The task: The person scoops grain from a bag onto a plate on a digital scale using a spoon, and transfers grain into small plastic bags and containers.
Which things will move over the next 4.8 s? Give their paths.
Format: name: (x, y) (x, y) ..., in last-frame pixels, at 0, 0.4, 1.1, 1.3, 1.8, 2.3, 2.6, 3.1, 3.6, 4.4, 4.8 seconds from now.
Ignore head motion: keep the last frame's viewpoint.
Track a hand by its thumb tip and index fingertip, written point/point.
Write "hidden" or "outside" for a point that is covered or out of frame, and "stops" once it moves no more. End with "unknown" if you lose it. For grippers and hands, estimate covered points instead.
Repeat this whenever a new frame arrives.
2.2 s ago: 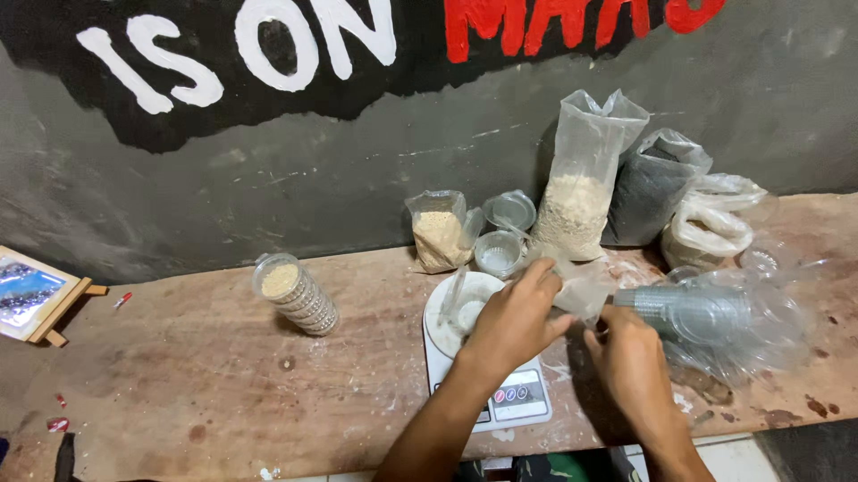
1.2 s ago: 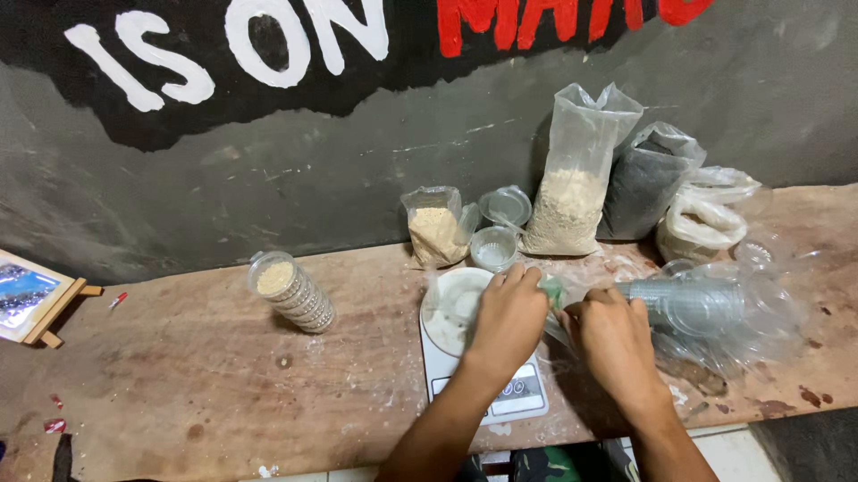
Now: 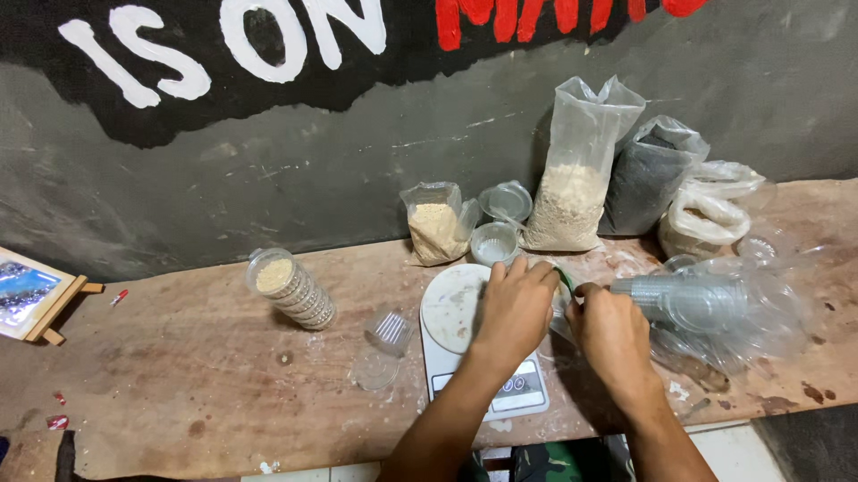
green plastic spoon: (566, 281) (566, 283) (559, 284) (556, 281) (567, 296) (564, 302) (571, 300) (566, 299) (565, 301) (565, 296) (558, 292)
small clear plastic cup with hinged lid: (387, 333) (387, 333) (387, 333) (387, 333) (387, 333) (387, 333) (386, 334) (395, 321) (445, 299) (467, 296) (470, 299)
left hand: (547, 304)/(553, 286) (545, 317)/(544, 317) (551, 288)/(555, 278) (542, 283)/(545, 272) (408, 303)/(405, 282) (400, 381)/(352, 341) (397, 383)/(357, 350) (393, 365)/(338, 322) (432, 312)/(372, 262) (461, 298)/(425, 249) (453, 297)/(431, 253)
right hand: (573, 307)/(576, 302) (576, 308)/(574, 293) (574, 301)/(563, 293) (570, 306)/(562, 288) (573, 288)/(576, 288) (584, 292)/(580, 294) (587, 297)/(585, 299) (585, 298)/(581, 298) (583, 295)/(581, 299) (583, 296)/(582, 302) (571, 299)/(568, 301)

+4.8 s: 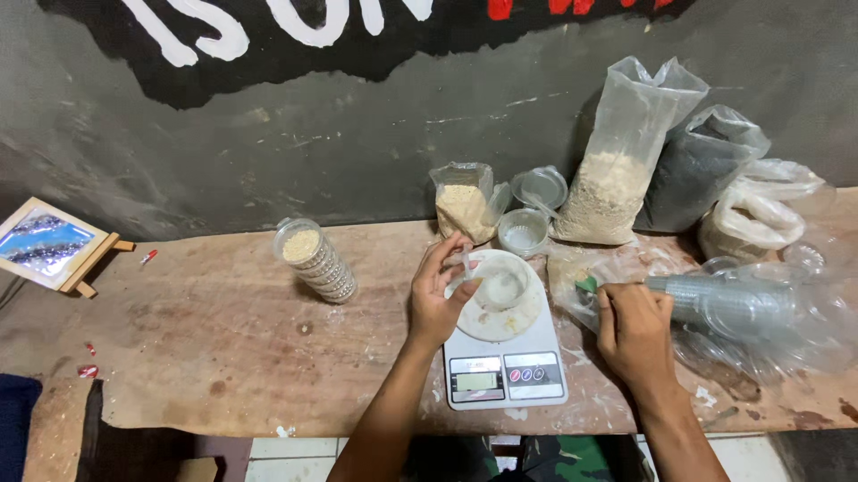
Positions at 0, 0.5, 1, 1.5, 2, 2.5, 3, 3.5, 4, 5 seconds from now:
green plastic spoon: (589, 285) (583, 283) (592, 283) (593, 283) (603, 290) (617, 294) (611, 278) (535, 275) (514, 283) (498, 281)
small clear plastic cup with hinged lid: (499, 285) (498, 285) (497, 287) (497, 287) (498, 287) (496, 289) (496, 288) (489, 286) (482, 287) (480, 288)
left hand: (479, 281)/(459, 235) (480, 289)/(463, 242) (477, 287)/(463, 242) (477, 288)/(463, 242) (472, 291)/(463, 245) (467, 289)/(458, 242) (463, 290)/(456, 242) (455, 285)/(451, 237) stops
right hand: (602, 294)/(598, 295) (597, 297)/(588, 293) (614, 296)/(603, 296) (618, 296)/(608, 298) (637, 312)/(628, 309) (651, 326)/(645, 323) (652, 309)/(641, 307) (573, 303)/(562, 294) (545, 309)/(534, 295) (541, 310)/(523, 298)

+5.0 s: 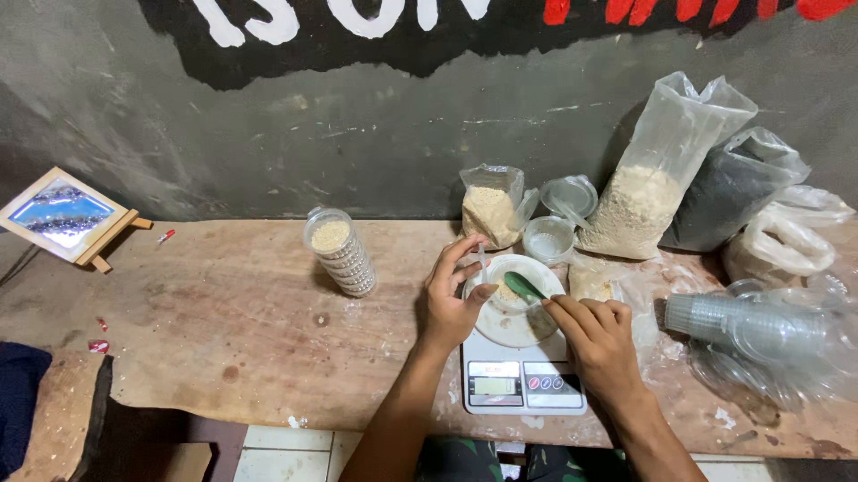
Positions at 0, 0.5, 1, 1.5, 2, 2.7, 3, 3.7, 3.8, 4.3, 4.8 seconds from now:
green plastic spoon: (524, 287) (525, 279) (530, 292) (547, 268) (577, 261) (646, 300) (611, 303) (608, 294) stops
left hand: (489, 288)/(478, 240) (491, 287)/(478, 240) (489, 286)/(476, 239) (504, 293)/(475, 235) (509, 287)/(481, 233) (444, 262)/(452, 228) (435, 252)/(450, 233) (440, 246)/(457, 239) stops
right hand: (567, 319)/(549, 305) (555, 321)/(545, 293) (573, 330)/(555, 309) (598, 293)/(587, 280) (626, 293)/(627, 277) (709, 322)/(703, 323) (627, 304)/(635, 301) (619, 307)/(617, 304) (624, 305)/(621, 302) (632, 303)/(626, 299) (626, 306)/(620, 302)

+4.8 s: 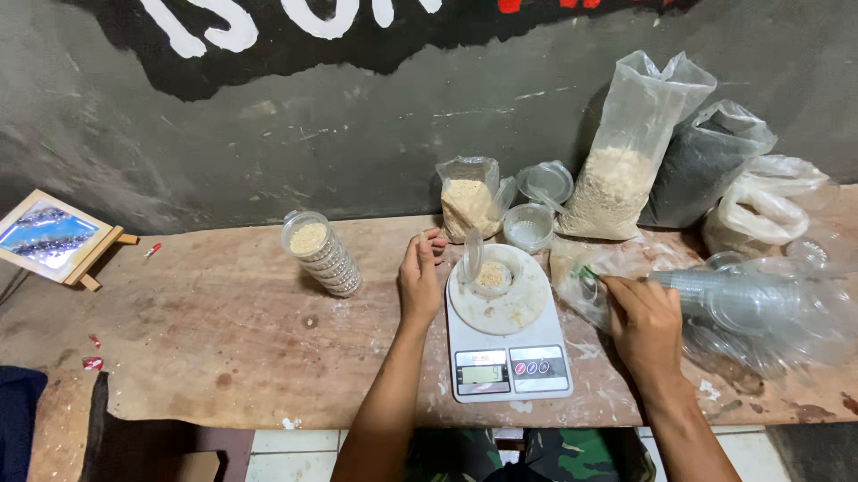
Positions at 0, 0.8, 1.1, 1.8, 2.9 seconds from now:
green plastic spoon: (590, 274) (594, 274) (599, 274) (618, 287) (590, 247)
right hand: (606, 287)/(601, 283) (618, 285)/(615, 282) (625, 285)/(623, 285) (660, 296)/(655, 302) (652, 254)/(643, 255)

